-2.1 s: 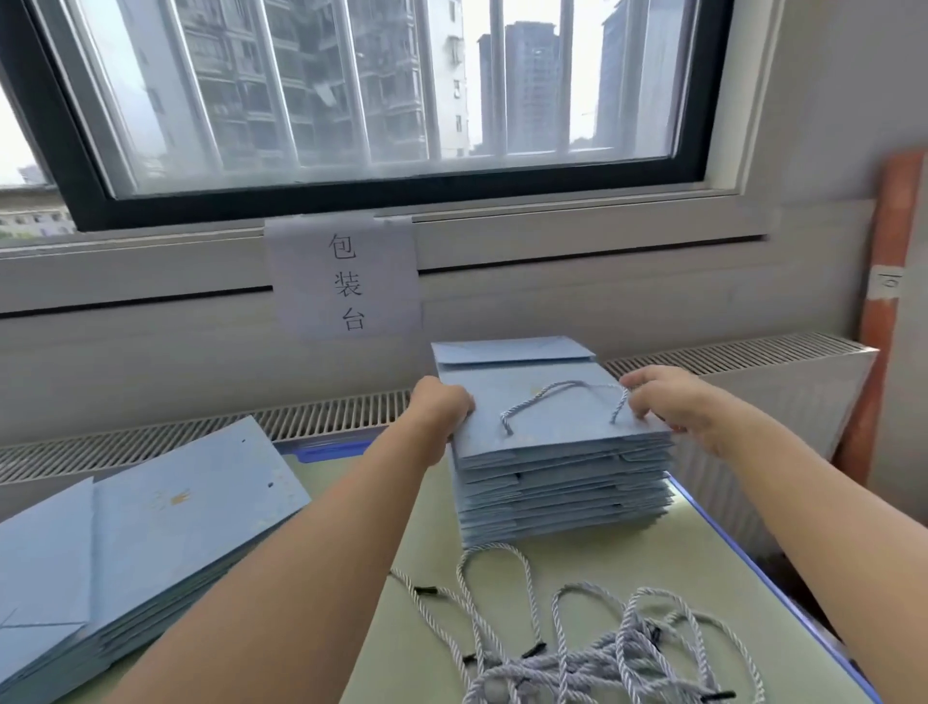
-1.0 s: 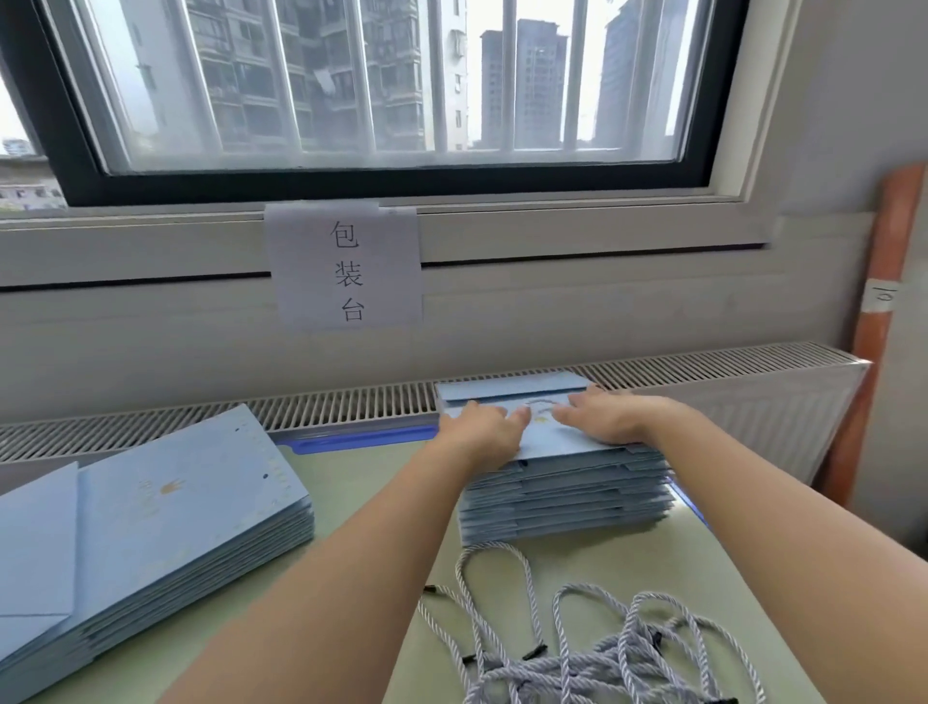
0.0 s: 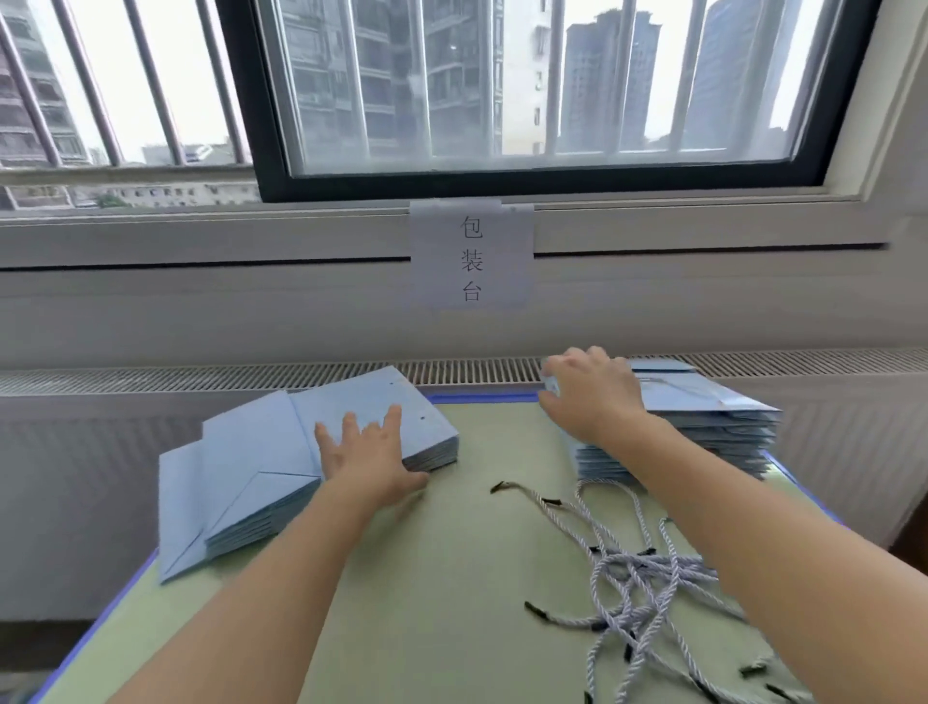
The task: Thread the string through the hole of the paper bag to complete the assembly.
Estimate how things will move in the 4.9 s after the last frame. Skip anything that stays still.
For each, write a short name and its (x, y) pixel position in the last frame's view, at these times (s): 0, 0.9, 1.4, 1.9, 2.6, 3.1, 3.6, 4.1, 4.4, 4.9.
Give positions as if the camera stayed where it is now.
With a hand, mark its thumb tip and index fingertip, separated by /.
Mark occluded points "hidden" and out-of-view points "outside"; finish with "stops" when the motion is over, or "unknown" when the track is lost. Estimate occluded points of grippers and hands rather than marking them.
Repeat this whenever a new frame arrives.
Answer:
light blue PRINCE paper bag: (322, 443) (391, 552) (371, 665) (322, 682) (323, 680) (322, 682) (324, 674) (322, 665) stops
white twisted cord with black tips: hidden hidden hidden hidden (610, 573) (586, 536) (586, 565) (610, 538) (583, 531) (582, 540)
left hand: (427, 466)/(392, 399) (487, 442)/(458, 395) (518, 494)/(463, 520) (487, 519)/(456, 527) (485, 507)/(456, 526) (471, 506)/(448, 524) (459, 509)/(456, 525) (445, 523)/(462, 517) (442, 522)/(461, 520) (442, 520)/(461, 512)
right hand: (544, 379)/(546, 370) (520, 546)/(471, 513) (545, 613)/(542, 633) (535, 594)/(544, 581) (585, 597)/(584, 598) (571, 526)/(528, 535) (512, 530)/(500, 536) (473, 526)/(486, 544) (485, 553)/(468, 559) (480, 547)/(456, 557)

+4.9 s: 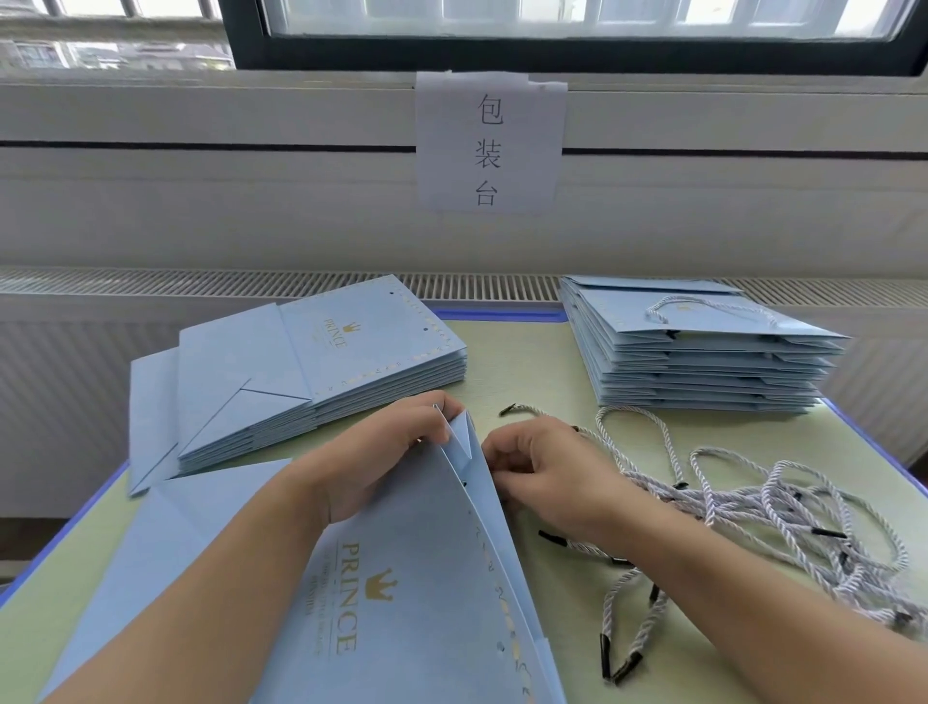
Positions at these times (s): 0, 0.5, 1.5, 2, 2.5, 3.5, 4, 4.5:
white twisted cord with black tips: (609, 472) (605, 477) (611, 496) (551, 506) (558, 505) (615, 351) (543, 459) (563, 483)
left hand: (450, 444)/(470, 436) (449, 441)/(470, 440) (446, 436)/(471, 437) (444, 435)/(471, 431) (445, 441)/(471, 432) (443, 439)/(468, 436) (440, 439)/(466, 433) (433, 440)/(459, 421)
right hand: (491, 474)/(463, 484) (468, 471)/(469, 448) (459, 462)/(456, 467) (510, 439)/(473, 423) (496, 450)/(484, 424) (767, 263)/(742, 239) (553, 484)/(550, 516) (522, 594)/(515, 609)

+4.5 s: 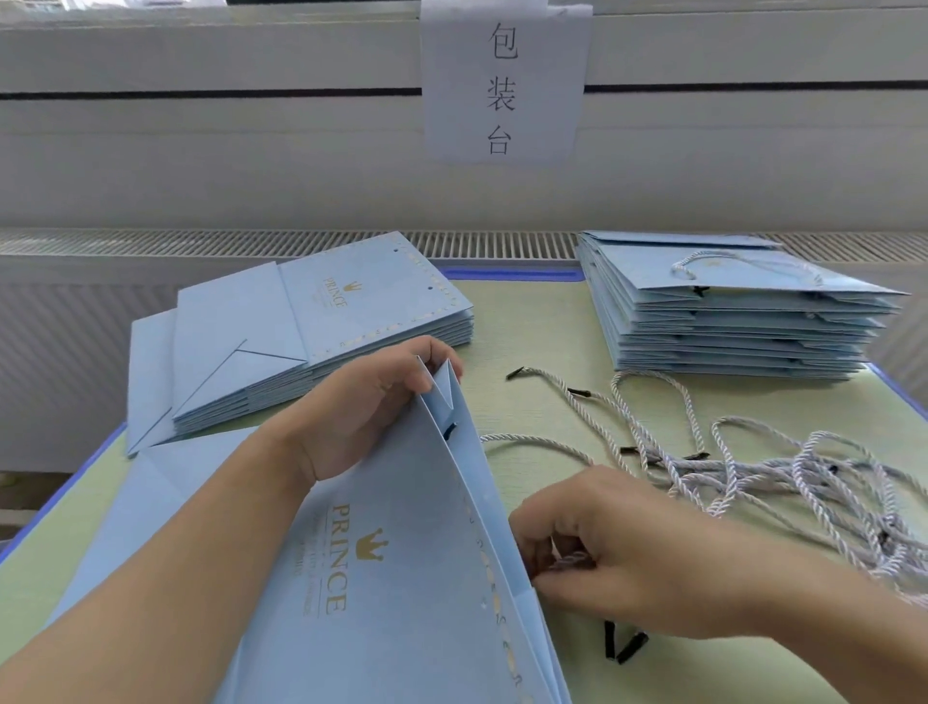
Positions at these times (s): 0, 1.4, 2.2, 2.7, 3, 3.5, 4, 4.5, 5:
light blue PRINCE paper bag: (307, 559) (305, 557) (302, 557) (302, 557) (303, 556) (305, 556) (304, 559) (304, 558) (303, 530)
white twisted cord with black tips: (573, 451) (534, 482) (515, 454) (535, 464) (587, 530) (564, 489) (596, 437) (608, 443) (586, 519)
left hand: (432, 404)/(460, 384) (422, 399)/(456, 382) (429, 403)/(460, 383) (430, 399)/(459, 382) (429, 397)/(460, 382) (425, 398)/(456, 380) (426, 398)/(457, 381) (459, 395)/(471, 391) (503, 356)/(492, 324)
right hand: (523, 567)/(514, 582) (496, 573)/(461, 466) (481, 577)/(476, 581) (507, 588)/(514, 601) (515, 453)/(486, 406) (501, 457)/(452, 415) (588, 469)/(543, 423) (573, 413)/(559, 403) (463, 434)/(479, 440)

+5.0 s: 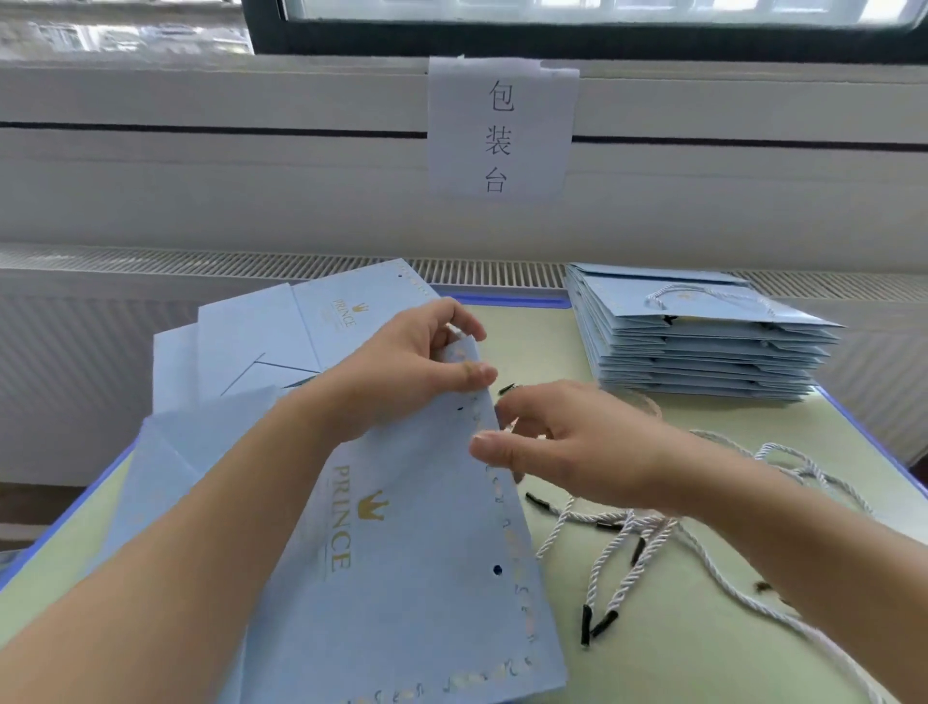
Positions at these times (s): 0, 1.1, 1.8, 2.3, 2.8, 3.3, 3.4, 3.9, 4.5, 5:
light blue PRINCE paper bag: (322, 515) (386, 559) (332, 557) stops
white twisted cord with black tips: (566, 511) (494, 500) (454, 537) (445, 525) (440, 520) stops
white twisted cord with black tips: (579, 440) (579, 440) (594, 459) (608, 479) (595, 470) (587, 472) (589, 474) (570, 463) (546, 458) (557, 459)
left hand: (497, 370)/(488, 343) (506, 382)/(490, 365) (507, 422)/(485, 426) (508, 409)/(473, 418) (484, 408)/(492, 407) (477, 408)/(490, 412) (466, 415)/(489, 412) (477, 405)/(490, 410) stops
right hand: (462, 433)/(475, 442) (560, 492)/(503, 482) (551, 401)/(588, 417) (510, 368)/(506, 375) (497, 439)/(490, 446) (476, 446)/(464, 462) (469, 442)/(462, 459) (478, 449)/(481, 422) (452, 446)/(438, 447) (469, 431)/(455, 436)

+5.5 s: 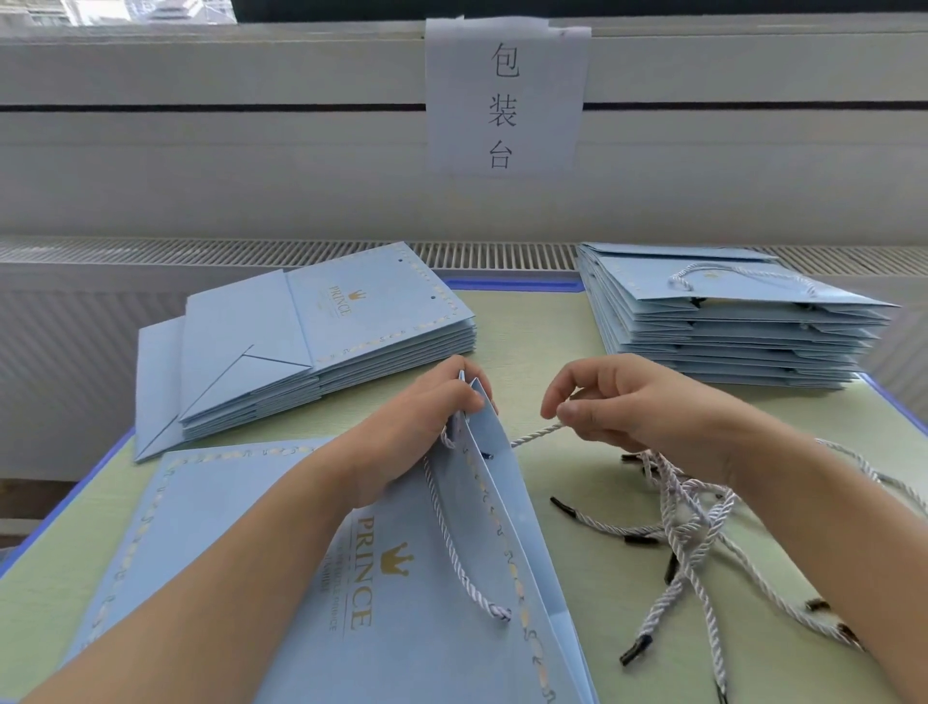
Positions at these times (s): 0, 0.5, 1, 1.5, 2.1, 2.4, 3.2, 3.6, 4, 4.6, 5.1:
white twisted cord with black tips: (442, 523) (443, 524) (441, 521) (440, 521) (433, 510) stops
white twisted cord with black tips: (660, 464) (631, 335) (667, 311) (579, 454) (594, 475) (576, 465) (586, 483) (567, 472) (579, 477) (598, 500) (624, 453)
left hand: (477, 406)/(496, 405) (484, 402)/(496, 406) (478, 403)/(494, 408) (477, 403)/(494, 407) (467, 402)/(477, 398) stops
right hand: (550, 417)/(544, 422) (703, 290)/(665, 282) (837, 155)/(795, 165) (572, 495)/(555, 523) (527, 578)/(486, 602) (488, 573)/(455, 589) (516, 583)/(486, 595) (496, 580)/(486, 590) (501, 585)/(501, 594) (545, 558)/(504, 519) (645, 518)/(636, 509)

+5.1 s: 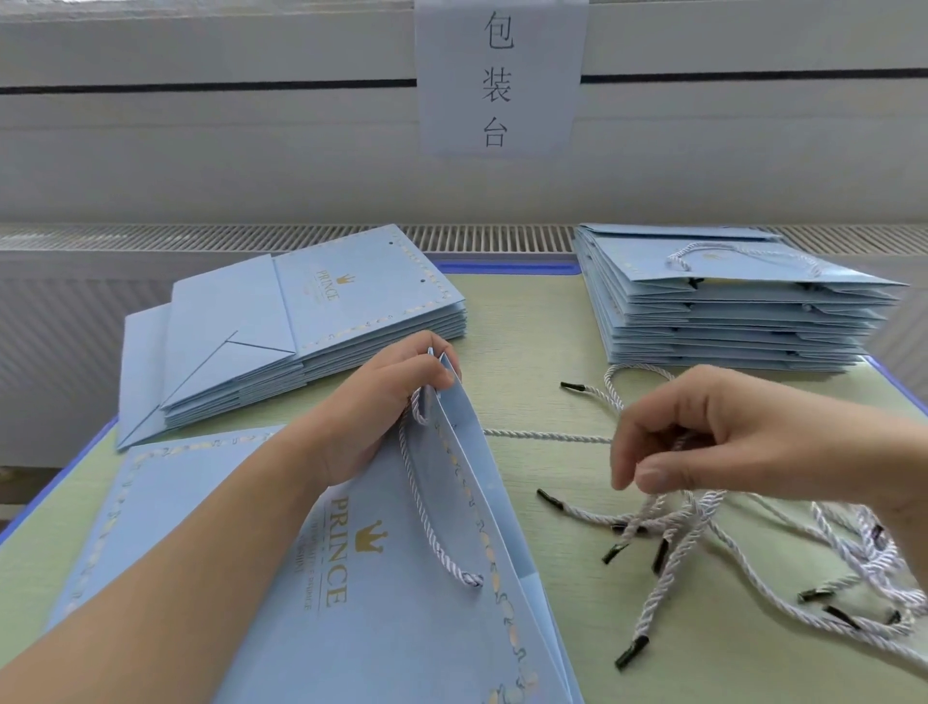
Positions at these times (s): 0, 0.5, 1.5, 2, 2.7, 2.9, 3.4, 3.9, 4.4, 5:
white twisted cord with black tips: (609, 440) (616, 456) (570, 456) (566, 458) (558, 469) (552, 471) (553, 470) (528, 464) (537, 486) (534, 477)
left hand: (450, 388)/(461, 381) (447, 386)/(460, 381) (448, 386)/(460, 380) (446, 386)/(458, 379) (442, 382)/(453, 374) (439, 382)/(453, 373) (445, 394)/(452, 372) (467, 395)/(448, 370) (434, 407)/(447, 369) (422, 414)/(434, 362)
right hand: (629, 507)/(621, 498) (652, 435)/(651, 422) (552, 489)/(531, 468) (512, 553)/(469, 566) (466, 558)/(449, 574) (472, 550)/(447, 559) (470, 555)/(458, 559) (483, 564)/(469, 563) (522, 577)/(442, 596) (471, 551)/(409, 545)

